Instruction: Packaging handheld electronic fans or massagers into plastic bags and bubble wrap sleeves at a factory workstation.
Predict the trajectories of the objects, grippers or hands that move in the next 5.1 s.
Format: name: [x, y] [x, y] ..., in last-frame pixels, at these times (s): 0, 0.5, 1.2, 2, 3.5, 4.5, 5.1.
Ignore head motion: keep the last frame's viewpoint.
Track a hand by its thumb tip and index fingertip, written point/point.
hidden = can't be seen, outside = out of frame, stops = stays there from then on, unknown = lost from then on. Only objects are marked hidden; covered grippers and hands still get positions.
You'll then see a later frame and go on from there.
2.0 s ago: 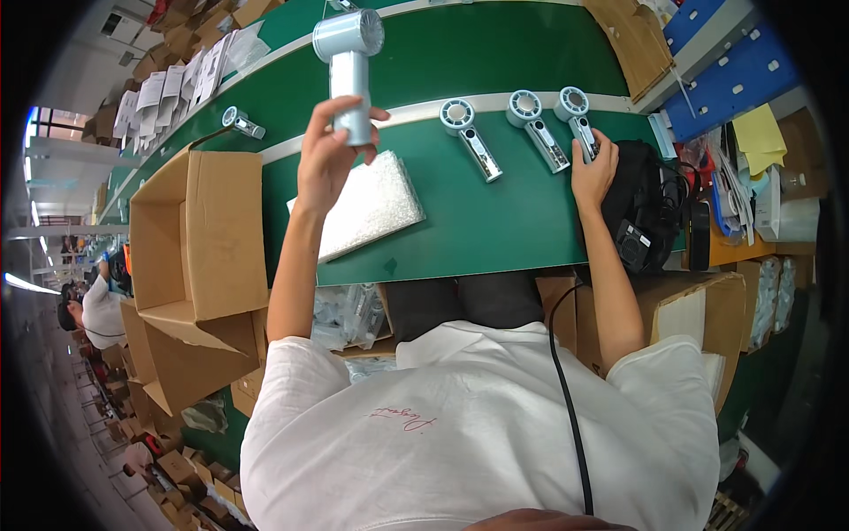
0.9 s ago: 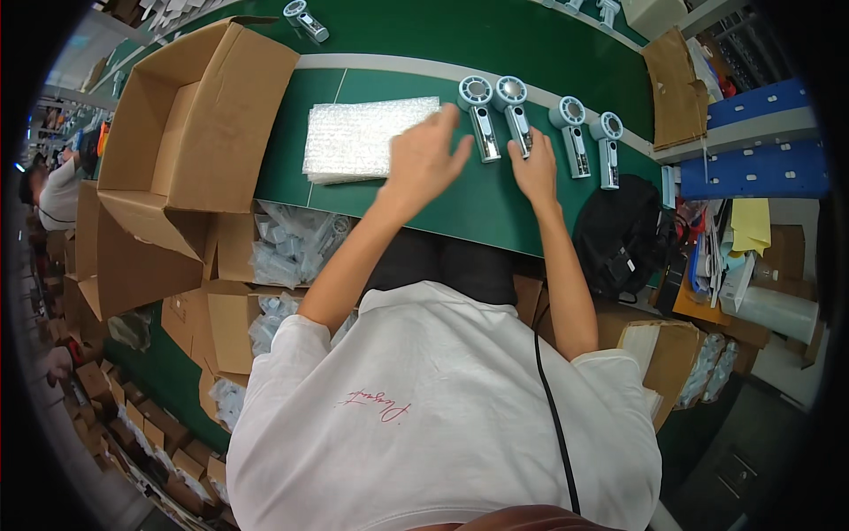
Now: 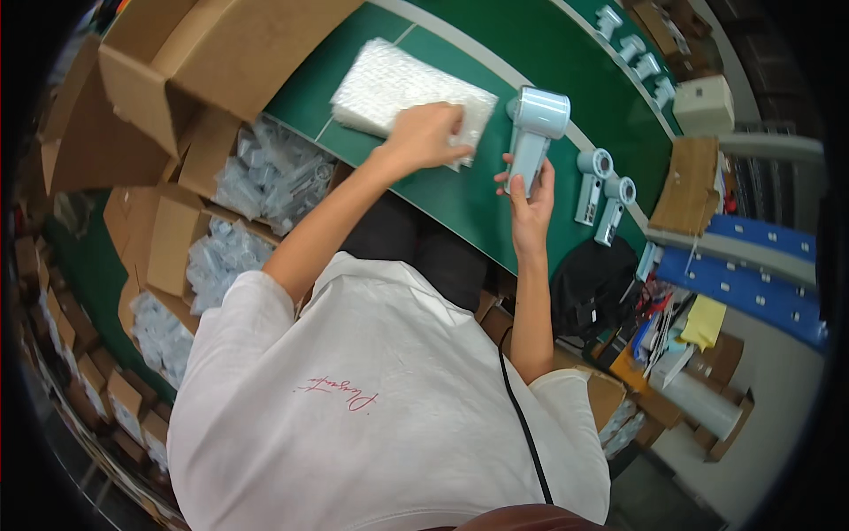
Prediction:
light blue handheld fan: [533, 137] [499, 146] [571, 168] [509, 283] [550, 185] stops
light blue handheld fan: outside outside outside outside [507, 13] [549, 201] [493, 139]
bubble wrap sleeve: hidden [433, 99] [492, 95] [517, 278] [550, 190] stops
left hand: [463, 145]/[447, 130] [461, 105]/[458, 115] [534, 161]/[522, 160] [535, 230]/[517, 240] [477, 134]/[467, 134] [470, 129]/[461, 131] [481, 104]/[475, 110]
right hand: [512, 175]/[528, 151] [495, 181]/[510, 154] [592, 189]/[591, 165] [555, 267]/[567, 263] [507, 38]/[529, 27] [535, 226]/[570, 203] [497, 177]/[518, 142]

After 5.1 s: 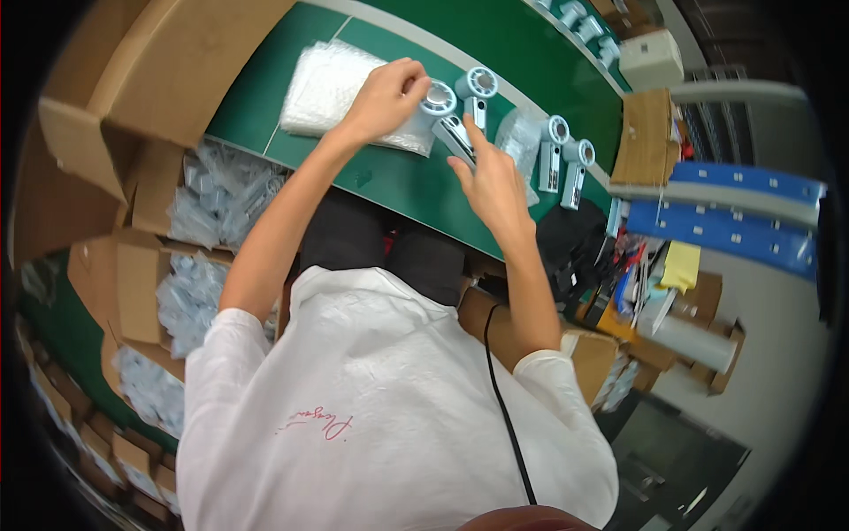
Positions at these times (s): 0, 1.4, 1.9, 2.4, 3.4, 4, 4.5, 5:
light blue handheld fan: [577, 171] [577, 171] [577, 171] [573, 176] [582, 194] stops
light blue handheld fan: [448, 122] [636, 206] [591, 196] [603, 210] stops
stack of bubble wrap sleeves: [352, 98] [352, 98] [352, 98] [352, 98] [351, 111] [348, 106] [315, 124] [336, 118]
bubble wrap sleeve: hidden [637, 204] [589, 198] [602, 211] stops
left hand: [429, 88]/[423, 94] [436, 124]/[417, 114] [415, 116]/[400, 124] [419, 114]/[405, 121] [361, 97]/[356, 69] [343, 104]/[333, 96] [291, 133]/[299, 132] [356, 179]/[344, 161]
right hand: [455, 160]/[471, 121] [622, 213]/[631, 209] [602, 216]/[610, 201] [574, 173]/[586, 168] [566, 202]/[580, 206] stops

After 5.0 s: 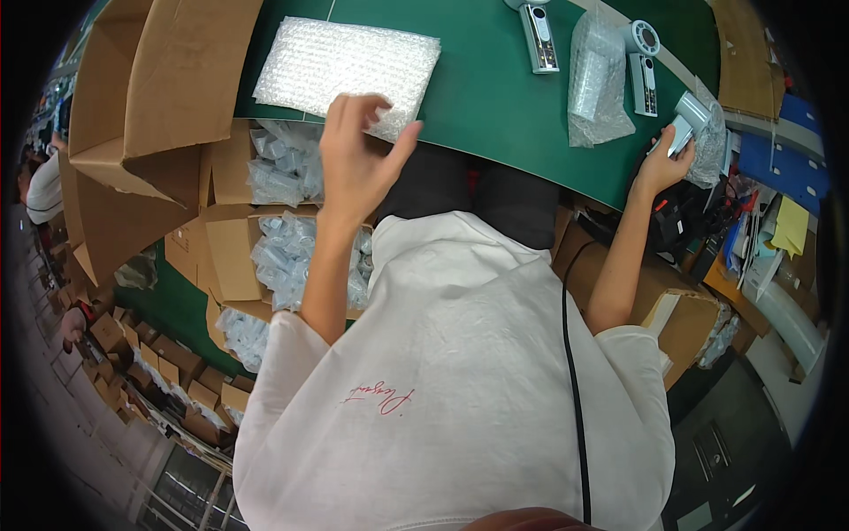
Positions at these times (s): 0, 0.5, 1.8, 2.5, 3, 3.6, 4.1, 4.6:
light blue handheld fan: [643, 65] [643, 65] [643, 65] [643, 65] [643, 65] [643, 65] [629, 45] [428, 88]
light blue handheld fan: [686, 123] [685, 122] [532, 75] [638, 195] [703, 87] [688, 120] stops
bubble wrap sleeve: hidden hidden [506, 10] [639, 210] [702, 87] [688, 120] stops
left hand: [401, 125]/[381, 110] [398, 88]/[390, 89] [459, 81]/[448, 83] [589, 178]/[578, 180] [397, 82]/[381, 78] [391, 88]/[377, 97] [381, 86]/[375, 97] [370, 74]/[373, 83]
right hand: [669, 126]/[685, 132] [673, 126]/[685, 129] [545, 118]/[553, 72] [660, 194]/[668, 191] [722, 116]/[725, 112] [645, 88]/[656, 75] [606, 90]/[616, 48] [463, 132]/[450, 95]

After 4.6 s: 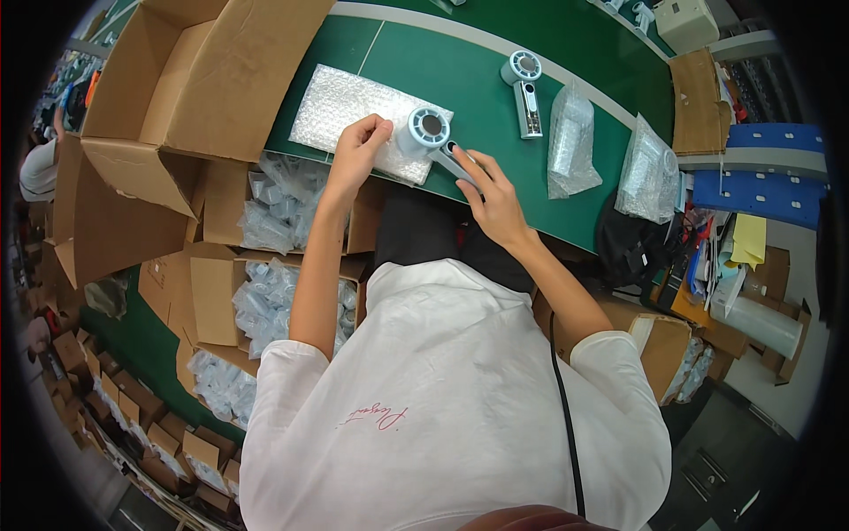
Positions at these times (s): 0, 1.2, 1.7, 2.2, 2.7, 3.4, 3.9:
light blue handheld fan: [439, 146] [581, 201] [632, 174] [624, 145] [616, 155] stops
light blue handheld fan: outside outside outside outside outside outside [511, 157]
bubble wrap sleeve: hidden [525, 169] [634, 173] [622, 146] [616, 158] stops
left hand: [391, 129]/[391, 137] [585, 222]/[584, 224] [496, 154]/[478, 154] [419, 146]/[405, 144] [405, 143]/[403, 147] [362, 101]/[347, 86] [419, 148]/[409, 149]
right hand: [463, 186]/[456, 153] [576, 247]/[570, 220] [664, 165]/[668, 169] [640, 173]/[640, 164] [582, 73]/[584, 52] [552, 29]/[542, 30] [506, 198]/[505, 173]

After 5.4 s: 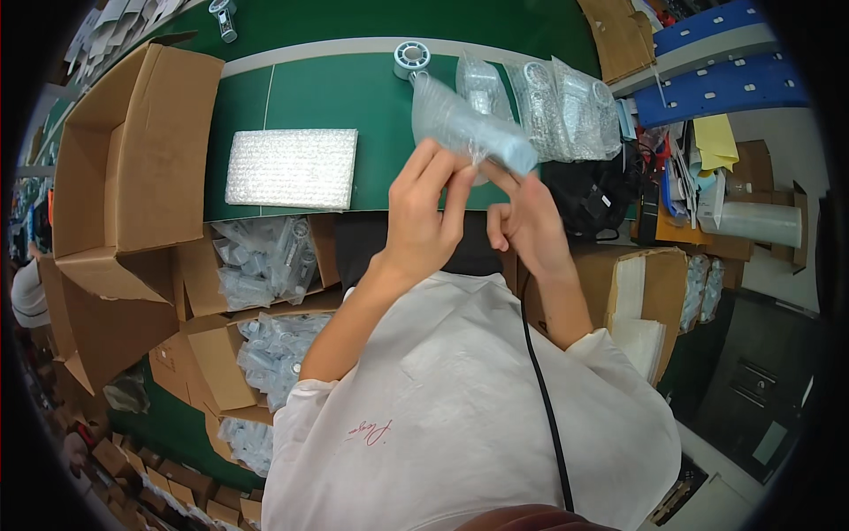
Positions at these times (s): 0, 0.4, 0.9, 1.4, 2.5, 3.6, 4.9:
light blue handheld fan: [415, 69] [415, 69] [415, 69] [415, 69] [377, 148] [450, 151] [485, 142]
light blue handheld fan: [480, 134] [504, 150] [514, 72] [504, 77] stops
bubble wrap sleeve: [467, 129] [502, 140] [514, 69] [503, 74] stops
bubble wrap sleeve: hidden hidden hidden [257, 146] [290, 164] [372, 98] [487, 136]
left hand: [475, 178]/[475, 182] [434, 149]/[428, 152] [335, 179]/[322, 181] [246, 166]/[258, 161] [329, 179]/[325, 183] [424, 144]/[424, 147] [438, 132]/[431, 143]
right hand: [503, 188]/[480, 169] [522, 111]/[527, 102] [542, 97]/[541, 85] [443, 116]/[448, 80] [396, 184]/[397, 136] [446, 168]/[453, 121] [523, 112]/[538, 100]

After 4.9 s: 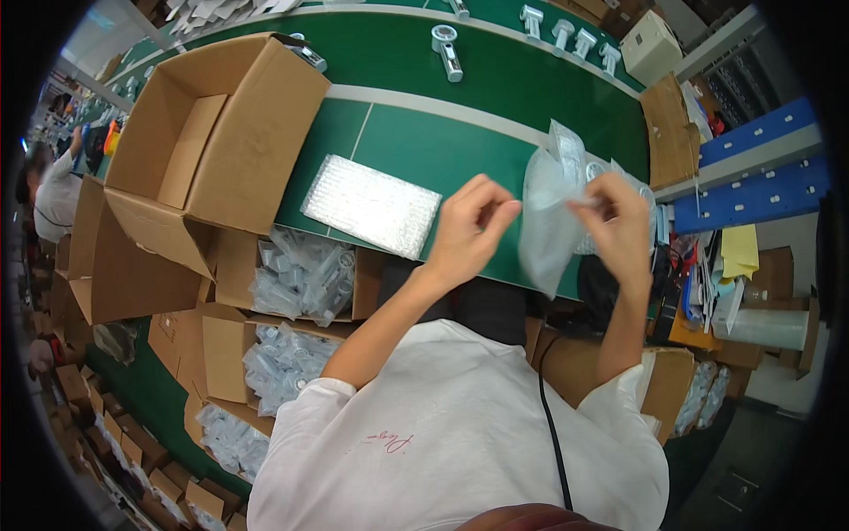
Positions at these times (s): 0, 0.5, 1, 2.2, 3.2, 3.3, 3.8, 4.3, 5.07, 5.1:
light blue handheld fan: [548, 228] [602, 181] hidden hidden hidden hidden hidden hidden hidden hidden
light blue handheld fan: [447, 52] [447, 52] [447, 52] [432, 237] [501, 201] [507, 196] [499, 221] [485, 229] [496, 234] [498, 235]
bubble wrap sleeve: [548, 223] [605, 177] hidden hidden hidden hidden hidden hidden hidden hidden
bubble wrap sleeve: hidden hidden hidden [367, 186] [433, 139] [429, 136] [470, 141] [461, 158] [504, 212] [505, 213]
left hand: [509, 211]/[502, 218] [414, 228]/[405, 224] [412, 226]/[404, 229] [398, 192]/[398, 206] [483, 190]/[471, 196] [495, 195]/[484, 198] [489, 211]/[477, 210] [441, 198]/[434, 198] [496, 179]/[484, 197] [495, 177]/[483, 196]
right hand: [580, 208]/[595, 200] [609, 210]/[612, 205] [540, 137]/[536, 115] [460, 238]/[455, 213] [516, 207]/[518, 186] [527, 202]/[526, 189] [536, 225]/[516, 230] [525, 230]/[503, 239] [532, 229]/[542, 226] [534, 227]/[549, 225]

